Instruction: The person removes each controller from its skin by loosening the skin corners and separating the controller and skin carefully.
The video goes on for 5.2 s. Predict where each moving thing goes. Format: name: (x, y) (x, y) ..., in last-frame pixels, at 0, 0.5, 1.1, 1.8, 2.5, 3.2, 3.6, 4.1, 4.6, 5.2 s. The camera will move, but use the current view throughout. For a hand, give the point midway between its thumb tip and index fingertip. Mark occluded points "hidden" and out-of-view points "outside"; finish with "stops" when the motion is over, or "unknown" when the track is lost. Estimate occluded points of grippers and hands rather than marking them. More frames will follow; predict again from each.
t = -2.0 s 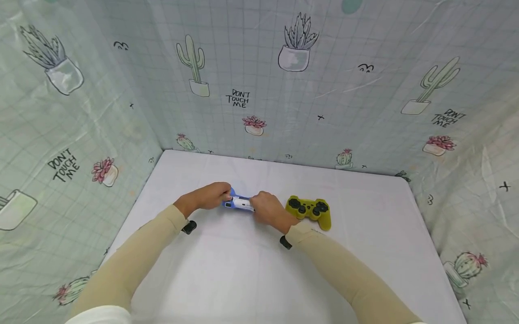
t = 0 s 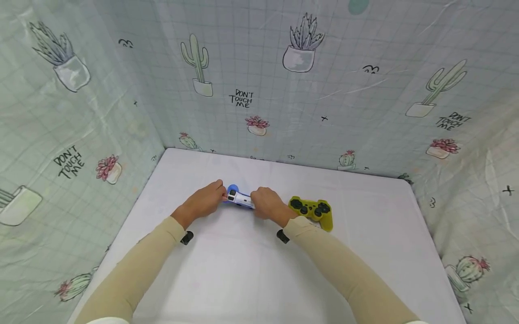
blue silicone controller skin: (240, 198) (239, 198) (240, 198) (241, 202) (244, 205) (243, 207) stops

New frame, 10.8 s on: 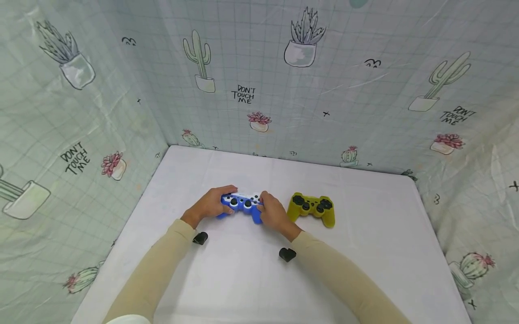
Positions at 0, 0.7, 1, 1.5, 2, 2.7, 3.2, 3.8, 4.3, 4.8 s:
right hand: (257, 206) (254, 212) (254, 214) (253, 208) (244, 199) (244, 194) (243, 198) (241, 212) (239, 204) (237, 196)

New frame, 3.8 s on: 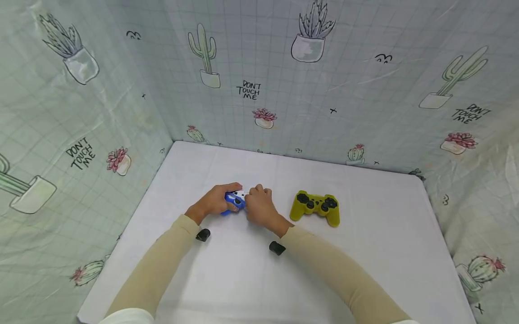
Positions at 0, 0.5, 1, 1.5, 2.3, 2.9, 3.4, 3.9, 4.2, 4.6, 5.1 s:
left hand: (238, 198) (237, 198) (238, 198) (238, 199) (239, 201) (237, 199) (233, 198) (228, 200) (227, 203) stops
right hand: (245, 209) (243, 201) (241, 193) (243, 200) (238, 205) (239, 205) (249, 201) (260, 210) (260, 211) (260, 213) (259, 215)

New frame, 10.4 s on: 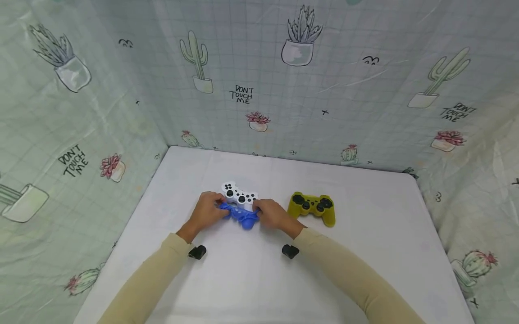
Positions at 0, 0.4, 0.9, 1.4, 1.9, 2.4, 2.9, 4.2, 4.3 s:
left hand: (224, 209) (226, 207) (231, 211) (232, 211) (234, 213) (234, 212) (232, 200) (218, 214) (218, 213)
right hand: (254, 215) (248, 219) (257, 213) (261, 217) (256, 216) (256, 207) (255, 201) (253, 225) (253, 227)

